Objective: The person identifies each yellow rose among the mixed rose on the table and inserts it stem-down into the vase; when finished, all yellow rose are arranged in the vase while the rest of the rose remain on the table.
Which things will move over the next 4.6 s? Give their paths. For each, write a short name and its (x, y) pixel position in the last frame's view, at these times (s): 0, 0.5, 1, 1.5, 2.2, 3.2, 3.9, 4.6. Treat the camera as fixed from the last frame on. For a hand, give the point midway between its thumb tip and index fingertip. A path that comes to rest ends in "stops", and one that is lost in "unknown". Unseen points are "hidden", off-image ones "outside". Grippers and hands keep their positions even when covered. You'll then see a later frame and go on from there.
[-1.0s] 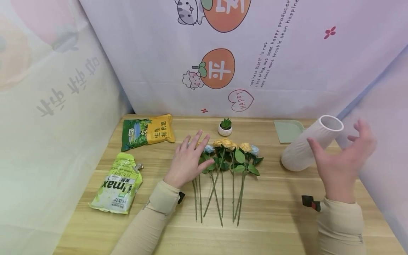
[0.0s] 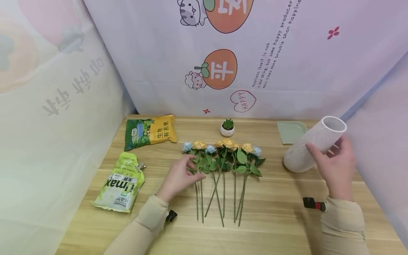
yellow rose: (201, 171) (204, 172) (206, 174) (208, 148) (278, 66) (338, 68) (334, 82) (331, 94)
left hand: (205, 168) (208, 183) (208, 184) (211, 158) (279, 94) (339, 90) (335, 111) (334, 117)

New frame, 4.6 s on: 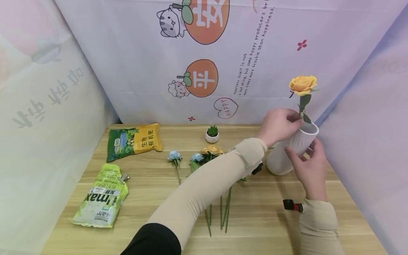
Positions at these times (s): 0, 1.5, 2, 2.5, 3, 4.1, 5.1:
yellow rose: (303, 99) (312, 119) stops
yellow rose: (214, 151) (214, 151) (214, 151) (214, 151) (214, 151) (207, 175) (210, 166)
left hand: (307, 121) (274, 133) (239, 151) (215, 169) (209, 185) (209, 189) (213, 179)

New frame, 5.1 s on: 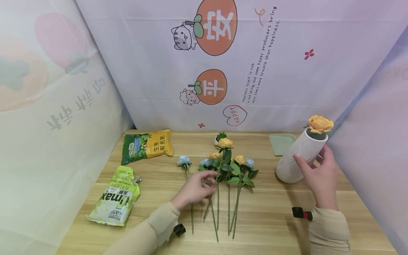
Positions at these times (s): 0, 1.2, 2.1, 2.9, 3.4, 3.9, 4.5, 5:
yellow rose: (219, 170) (280, 92) (309, 67) (307, 79) (310, 90) (310, 101) (309, 110) (309, 111)
left hand: (221, 183) (282, 115) (315, 90) (312, 102) (315, 113) (314, 120) (312, 128) (313, 128)

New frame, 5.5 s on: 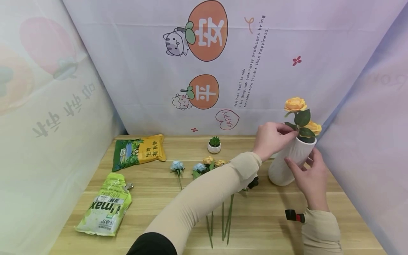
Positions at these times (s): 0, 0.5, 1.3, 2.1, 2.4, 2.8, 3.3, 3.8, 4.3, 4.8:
left hand: (300, 133) (284, 139) (252, 162) (229, 179) (227, 183) (228, 193) (232, 196) (234, 196) (237, 196) (240, 200)

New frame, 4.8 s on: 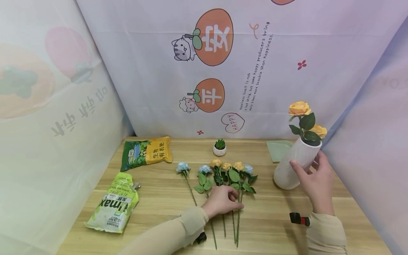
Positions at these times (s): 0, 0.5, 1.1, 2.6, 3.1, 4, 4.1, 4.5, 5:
yellow rose: (239, 191) (238, 189) (237, 179) (265, 119) (284, 97) (300, 98) (300, 99) (305, 103) (307, 106)
left hand: (245, 202) (243, 199) (243, 188) (276, 134) (299, 114) (308, 116) (309, 117) (311, 124) (311, 129)

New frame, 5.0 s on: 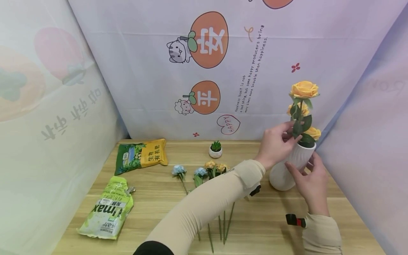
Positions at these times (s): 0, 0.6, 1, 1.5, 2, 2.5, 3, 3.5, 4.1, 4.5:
yellow rose: (302, 108) (288, 119) (294, 122) stops
left hand: (305, 131) (302, 137) (299, 138) (300, 140) (300, 140) (294, 145) (271, 156) (242, 172) (224, 190) (225, 193)

